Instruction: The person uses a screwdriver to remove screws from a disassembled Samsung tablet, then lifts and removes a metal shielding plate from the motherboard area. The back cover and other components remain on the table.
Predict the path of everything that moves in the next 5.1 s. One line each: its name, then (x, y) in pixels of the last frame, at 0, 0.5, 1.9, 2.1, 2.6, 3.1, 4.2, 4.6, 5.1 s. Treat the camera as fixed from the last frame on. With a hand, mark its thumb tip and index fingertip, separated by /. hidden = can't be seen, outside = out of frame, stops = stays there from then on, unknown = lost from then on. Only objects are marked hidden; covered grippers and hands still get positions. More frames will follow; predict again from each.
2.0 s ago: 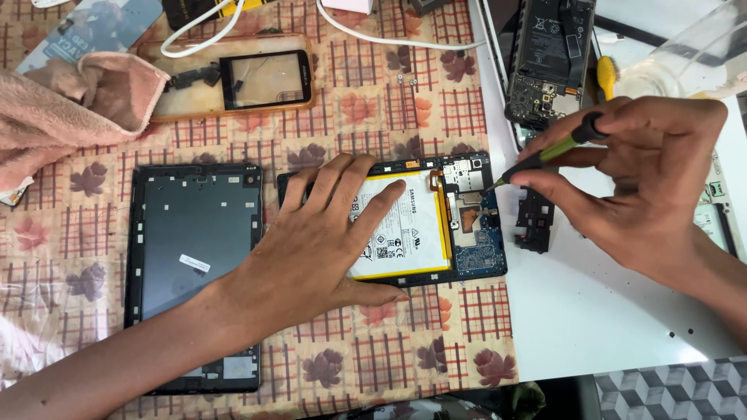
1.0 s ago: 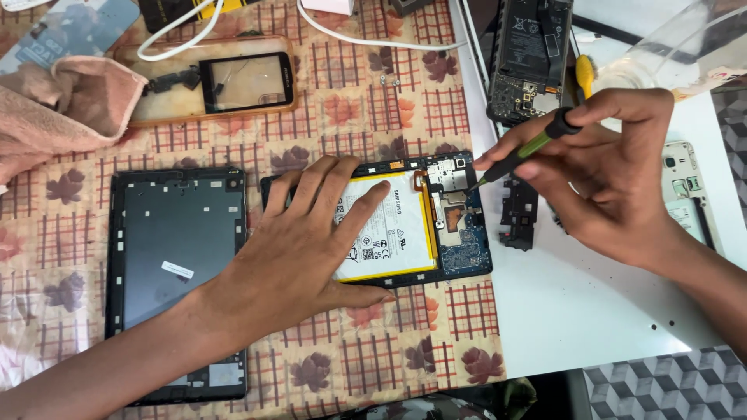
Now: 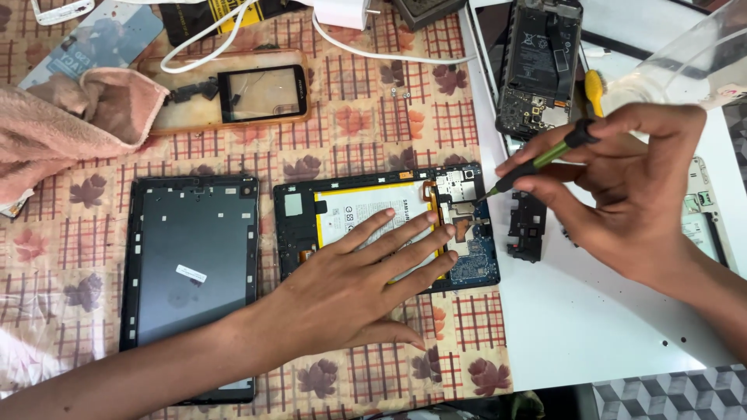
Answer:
green and black screwdriver: (543, 159) (539, 162) (543, 162) (542, 163) (544, 164) (547, 160) (573, 154) (518, 209) (512, 210)
left hand: (417, 350)/(446, 258) (419, 347)/(445, 263) (420, 342)/(446, 264) (421, 329)/(438, 241) (462, 288)/(478, 197) (447, 265)/(467, 204) (448, 250)/(466, 202) (437, 249)/(460, 205) (436, 257)/(453, 226)
right hand: (535, 180)/(592, 133) (538, 190)/(591, 148) (542, 186)/(591, 135) (538, 189)/(596, 140) (534, 191)/(598, 140) (538, 188)/(602, 133) (557, 172)/(588, 107) (503, 216)/(500, 202) (513, 220)/(498, 201)

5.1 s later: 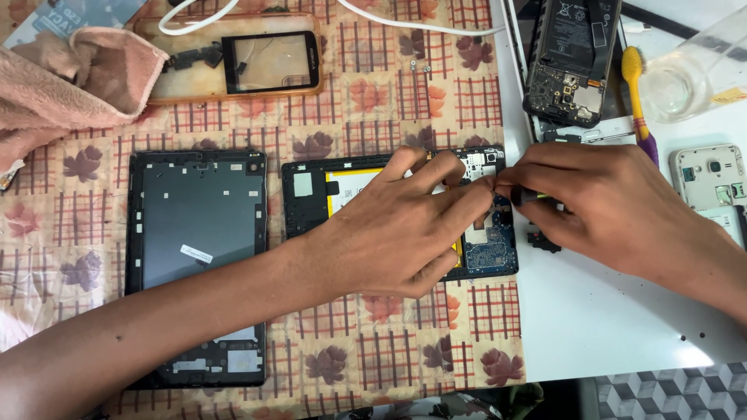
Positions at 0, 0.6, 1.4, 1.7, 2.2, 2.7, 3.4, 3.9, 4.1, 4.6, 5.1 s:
green and black screwdriver: (528, 196) (529, 195) (519, 195) (537, 189) (530, 204) (533, 196) (646, 164) (604, 175) (605, 175) (611, 170) (601, 177)
left hand: (447, 243)/(467, 212) (444, 241)/(468, 206) (441, 243)/(472, 195) (444, 242)/(474, 194) (445, 237)/(468, 206) (447, 243)/(466, 203) (448, 234)/(477, 189) (446, 231)/(471, 189) (448, 231)/(473, 191) (445, 222)/(467, 189) (473, 217)/(465, 194)
right hand: (528, 206)/(513, 186) (517, 212)/(507, 184) (506, 221)/(505, 178) (519, 208)/(507, 178) (528, 212)/(508, 185) (513, 218)/(510, 184) (603, 156)/(577, 143) (562, 186)/(559, 164) (563, 185)/(560, 165) (571, 173)/(566, 160) (590, 176)/(560, 171)

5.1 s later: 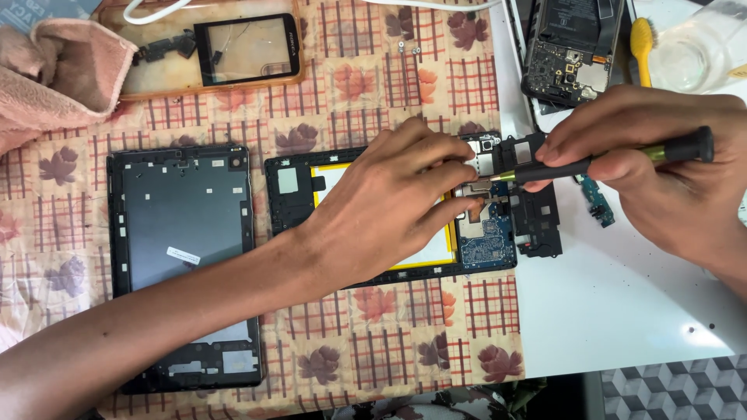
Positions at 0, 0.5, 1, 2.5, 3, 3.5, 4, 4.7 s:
green and black screwdriver: (607, 162) (621, 153) (546, 196) (583, 103) (598, 90) (581, 101) (571, 96) (519, 94)
left hand: (472, 207)/(463, 182) (447, 170)/(449, 171) (372, 53)/(378, 38) (421, 291)/(436, 158) (421, 294)/(421, 140) (426, 295)/(426, 142) (430, 292)/(428, 143) (436, 293)/(433, 138)
right hand: (595, 162)/(563, 157) (641, 150)/(588, 153) (533, 214)/(530, 185) (564, 143)/(668, 48) (563, 125)/(723, 59) (547, 129)/(662, 63) (545, 124)/(639, 67) (524, 120)/(558, 54)

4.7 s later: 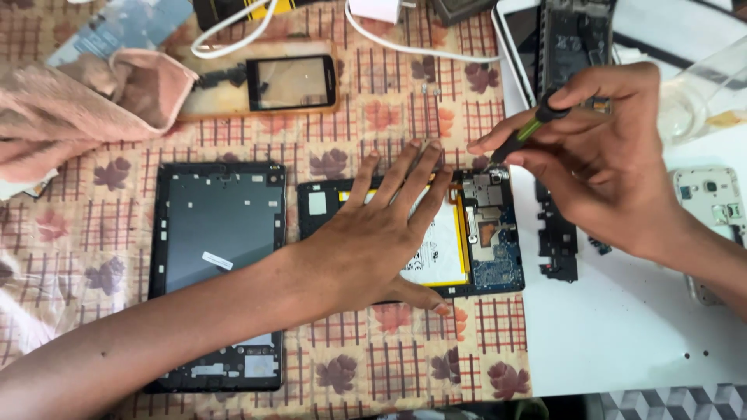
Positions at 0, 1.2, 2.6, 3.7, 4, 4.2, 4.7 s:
green and black screwdriver: (525, 133) (543, 127) (542, 126) (542, 129) (546, 131) (543, 125) (550, 123)
left hand: (443, 314)/(444, 168) (469, 264)/(465, 186) (473, 237)/(463, 182) (461, 228)/(462, 184) (458, 222)/(460, 183) (453, 219)/(461, 183) (449, 196)/(461, 170)
right hand: (529, 156)/(560, 101) (546, 151)/(606, 96) (532, 151)/(595, 99) (538, 160)/(596, 107) (535, 157)/(598, 102) (532, 164)/(597, 99) (540, 152)/(607, 96)

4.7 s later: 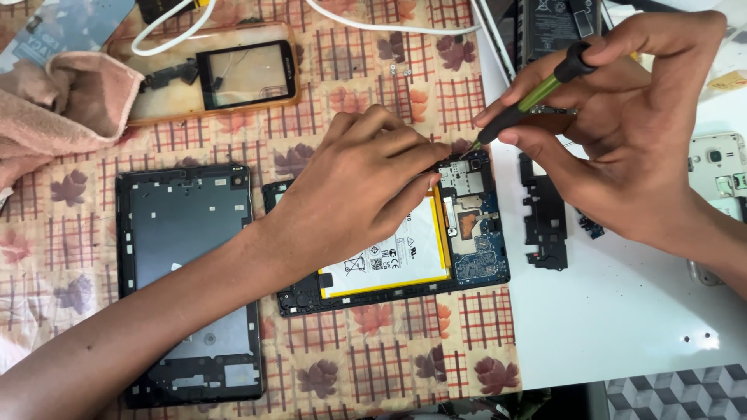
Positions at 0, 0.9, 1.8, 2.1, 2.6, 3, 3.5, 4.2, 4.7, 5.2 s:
green and black screwdriver: (531, 99) (521, 179) (525, 179) (527, 179) (522, 177) (519, 183) (518, 183) (519, 184) (519, 185) (512, 190)
left hand: (432, 183)/(443, 154) (453, 155)/(453, 155) (453, 143)/(449, 137) (455, 150)/(442, 153) (456, 155)/(450, 145) (455, 180)/(452, 155) (454, 155)/(429, 155) (452, 148)/(443, 146) (456, 170)/(460, 157) (472, 169)/(452, 159)
right hand: (524, 130)/(589, 65) (515, 208)/(491, 159) (519, 208)/(493, 163) (519, 208)/(494, 161) (518, 207)/(493, 160) (515, 212)/(489, 170) (514, 211)/(486, 164) (517, 209)/(489, 164) (516, 213)/(490, 167) (510, 221)/(485, 179)

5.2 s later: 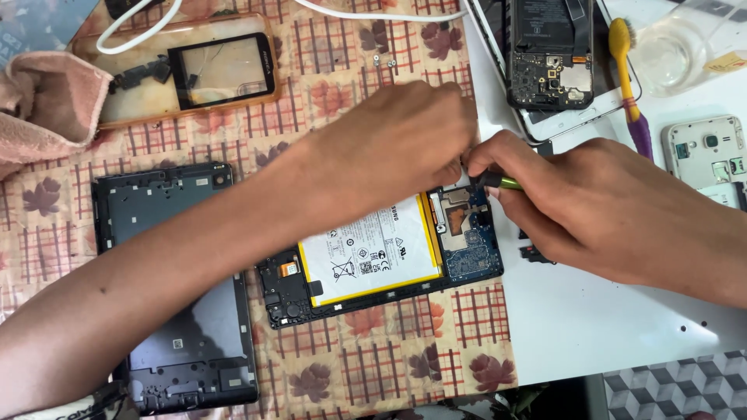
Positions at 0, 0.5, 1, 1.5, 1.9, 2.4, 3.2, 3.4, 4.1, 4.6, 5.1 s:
green and black screwdriver: (504, 182) (506, 179) (505, 178) (504, 179) (553, 102) (537, 112) (533, 102) (519, 89) (492, 106) (496, 90) (493, 104)
left hand: (463, 161)/(442, 151) (449, 136)/(434, 134) (445, 155)/(442, 142) (443, 162)/(432, 147) (382, 192)/(423, 161) (399, 194)/(429, 155) (399, 197)/(428, 156) (399, 193)/(425, 158) (399, 195)/(427, 157) (393, 197)/(422, 158) (392, 194)/(422, 158)
right hand: (503, 213)/(477, 171) (507, 209)/(476, 165) (507, 205)/(480, 163) (506, 208)/(485, 170) (549, 123)/(550, 90) (539, 113)/(547, 86) (531, 97)/(558, 51) (502, 113)/(537, 58) (475, 138)/(535, 69) (503, 124)/(534, 54) (497, 128)/(538, 63)

